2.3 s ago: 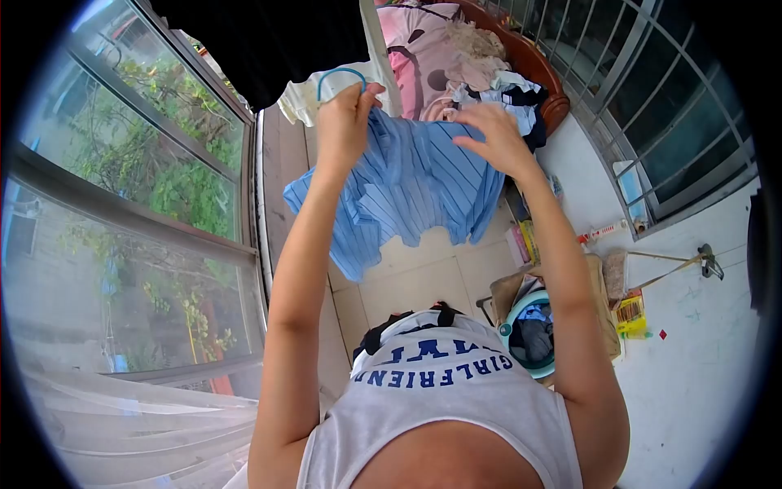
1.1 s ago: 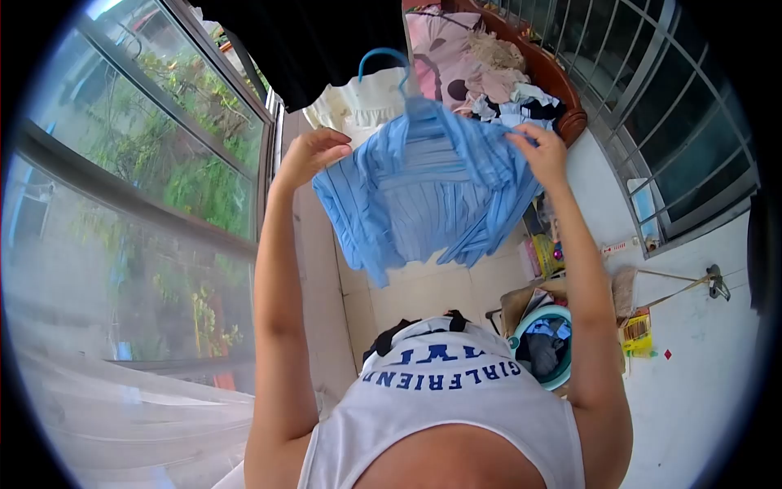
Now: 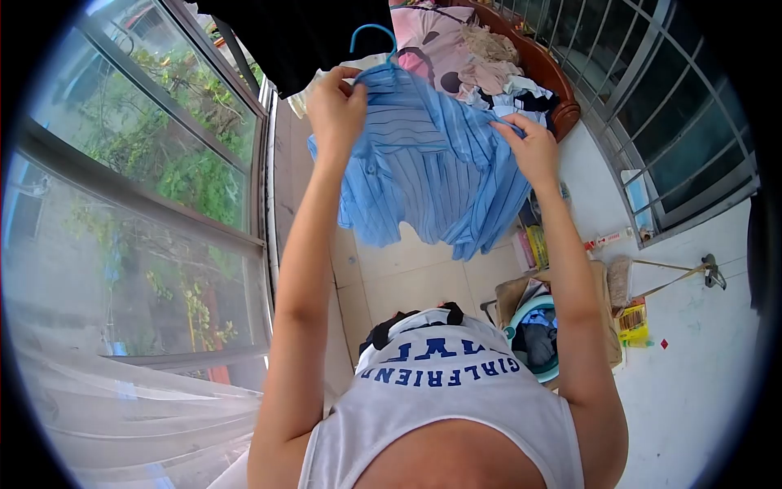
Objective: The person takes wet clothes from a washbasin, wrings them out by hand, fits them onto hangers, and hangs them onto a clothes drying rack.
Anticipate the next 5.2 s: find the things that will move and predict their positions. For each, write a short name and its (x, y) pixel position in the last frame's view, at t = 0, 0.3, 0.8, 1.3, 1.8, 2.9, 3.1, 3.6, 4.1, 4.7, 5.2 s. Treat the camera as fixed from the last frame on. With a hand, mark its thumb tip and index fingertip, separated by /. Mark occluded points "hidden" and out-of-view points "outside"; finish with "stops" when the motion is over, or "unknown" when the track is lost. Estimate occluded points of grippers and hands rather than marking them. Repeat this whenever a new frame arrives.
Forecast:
light blue striped shirt: (422, 165) (430, 160) (423, 153) (364, 87) outside outside outside outside outside outside outside
blue clothes hanger: (393, 64) (426, 48) (414, 42) outside hidden hidden hidden hidden hidden hidden hidden
left hand: (367, 87)/(362, 79) (333, 91)/(326, 76) (331, 124)/(326, 126) (219, 54)/(215, 52) (183, 12)/(189, 12) (114, 9)/(117, 9) (135, 31)/(133, 35) unknown
right hand: (496, 126)/(502, 124) (522, 115)/(525, 113) (519, 107)/(524, 113) outside unknown

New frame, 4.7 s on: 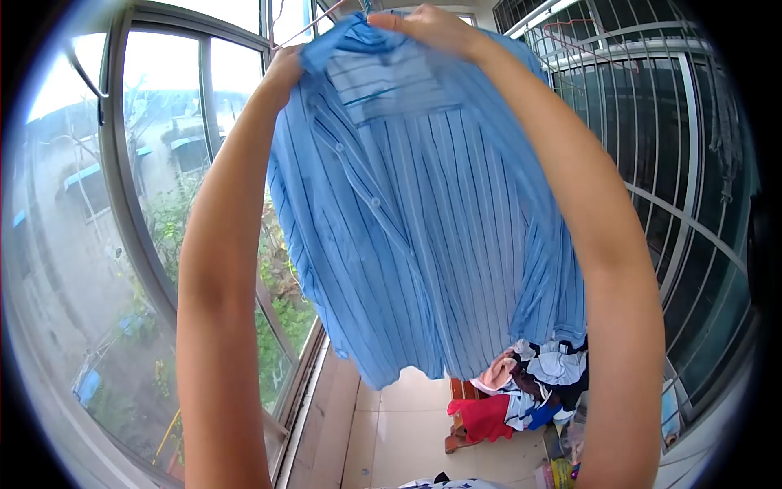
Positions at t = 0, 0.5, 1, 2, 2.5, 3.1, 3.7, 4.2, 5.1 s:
light blue striped shirt: (422, 202) (414, 203) (395, 207) (440, 223) (395, 221) (395, 220) (399, 225) (382, 224) (376, 255)
blue clothes hanger: (369, 15) (390, 11) (364, 16) hidden hidden hidden hidden hidden hidden
left hand: (315, 45)/(320, 52) (342, 33)/(337, 33) (338, 50)/(310, 59) (350, 31)/(338, 20) (336, 26)/(327, 21) (326, 30)/(321, 29) (245, 93)/(247, 102) (260, 123)/(261, 129) (252, 170)/(235, 165)
right hand: (389, 5)/(399, 21) (458, 26)/(456, 25) (457, 51)/(480, 64) (538, 39)/(552, 58) (404, 119)/(429, 105) (526, 126)/(523, 139) (512, 59)/(516, 54) (377, 55)/(395, 52) (402, 190)/(405, 202)

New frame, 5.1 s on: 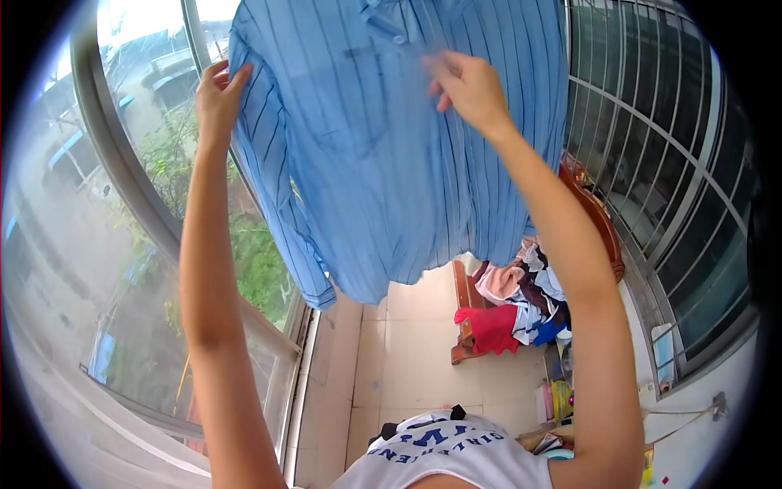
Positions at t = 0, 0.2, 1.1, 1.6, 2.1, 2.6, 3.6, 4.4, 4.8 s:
light blue striped shirt: (397, 141) (394, 138) (412, 144) (416, 144) (423, 171) (420, 175) (470, 159) (527, 207) (489, 195)
left hand: (250, 63)/(230, 64) (253, 156)/(252, 160) (262, 112)/(299, 113) (256, 125)/(269, 123) (306, 194)/(289, 191) (458, 245)/(419, 203) (443, 251)/(419, 234) (593, 233)/(586, 225) (551, 241)/(536, 237)
right hand: (429, 68)/(431, 82) (447, 115)/(449, 129) (547, 84)/(534, 92) (572, 99)/(584, 101) (569, 190)/(574, 187) (569, 217)/(583, 209) (612, 254)/(598, 254) (629, 291)/(626, 284) (636, 280)/(636, 270)

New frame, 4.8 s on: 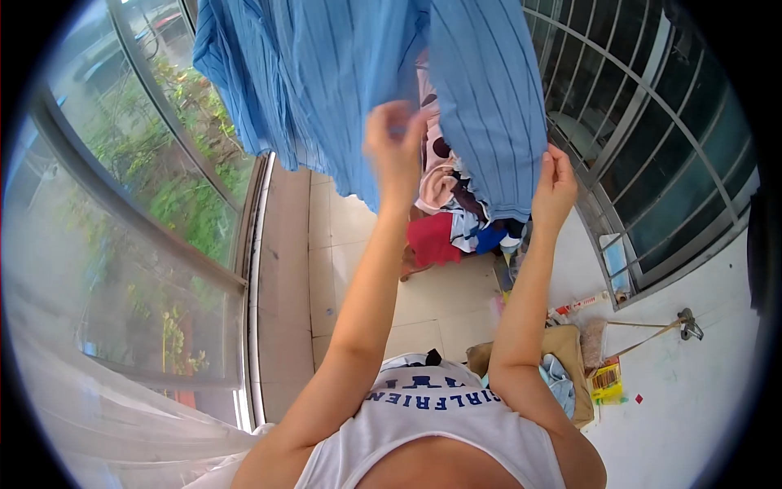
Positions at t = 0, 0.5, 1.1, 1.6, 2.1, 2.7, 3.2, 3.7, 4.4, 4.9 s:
light blue striped shirt: (367, 86) (325, 79) (318, 71) (309, 85) (314, 73) (311, 94) (245, 133) (234, 106) (286, 80) (308, 51)
left hand: (423, 111)/(408, 110) (316, 124)/(298, 124) (226, 116)/(227, 115) (312, 129)/(312, 106) (215, 117)/(169, 123) (212, 152)/(214, 139) (169, 200)/(182, 182) (191, 195)/(166, 193) (233, 196)/(229, 193) (251, 195)/(252, 192)
right hand: (547, 157)/(547, 148) (357, 155)/(363, 126) (434, 14)/(445, 11) (271, 101)/(309, 58) (356, 49)/(363, 41) (257, 136)/(289, 100) (218, 167)/(233, 170) (235, 235)/(239, 208) (323, 143)/(329, 126) (261, 148)/(284, 138)

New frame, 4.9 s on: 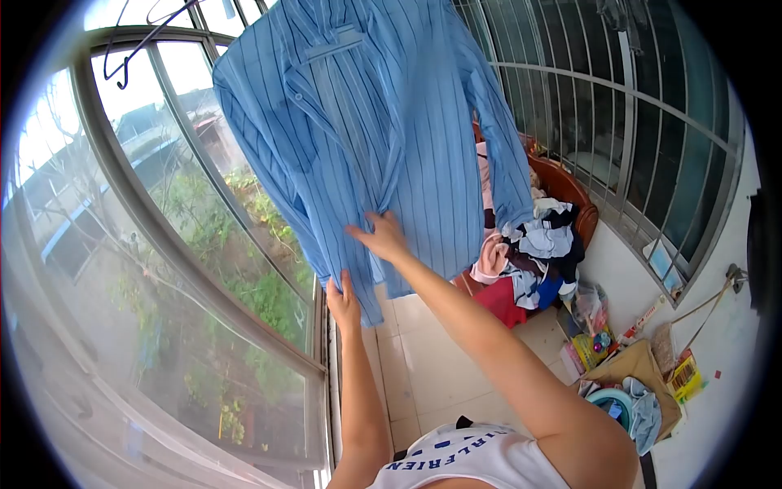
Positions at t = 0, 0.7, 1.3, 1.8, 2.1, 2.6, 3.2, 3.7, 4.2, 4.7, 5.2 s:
light blue striped shirt: (367, 147) (386, 150) (404, 197) stops
dark grey garment with blue striped trim: (615, 412) (615, 412) (615, 412) (615, 412) (610, 418) (631, 411) (652, 411) (660, 412) (660, 411) (665, 411) (668, 409)
left hand: (344, 273)/(342, 273) (413, 280)/(390, 262) (572, 413)/(569, 410) (573, 432)/(571, 432) (571, 437)/(567, 439) (604, 417)/(607, 432) (616, 406)/(623, 427) (627, 413)/(634, 423) (631, 419)/(634, 426) (638, 419)/(638, 429) (641, 417)/(639, 430)
right hand: (350, 230)/(367, 222) (441, 260)/(454, 249) (575, 403)/(576, 403) (597, 447)/(610, 435) (596, 448)/(609, 436) (603, 433)/(608, 434) (620, 444)/(632, 428) (643, 437)/(634, 435) (629, 443)/(653, 418) (634, 442)/(627, 443) (645, 429)/(637, 437)

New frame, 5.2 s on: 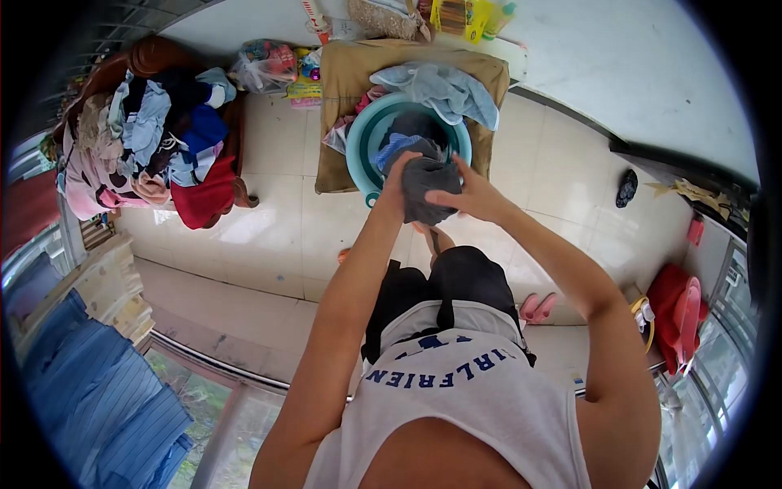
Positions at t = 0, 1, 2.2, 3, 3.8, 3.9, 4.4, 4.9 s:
dark grey garment with blue striped trim: (426, 186) (421, 168) (424, 223) (398, 195) (400, 218) (398, 224) (409, 228) (415, 227)
left hand: (417, 154)/(436, 164) (420, 170)/(436, 163) (441, 209)/(441, 208) (404, 193)/(430, 187) (413, 188)/(410, 195) (416, 201)/(414, 206) (401, 203)/(414, 192) (436, 200)/(438, 177)
right hand: (429, 197)/(441, 182) (406, 200)/(416, 193) (412, 164)/(409, 154) (419, 163)/(419, 165) (484, 153)/(463, 169) (483, 149)/(467, 155) (444, 202)/(427, 141) (433, 141)/(432, 163)

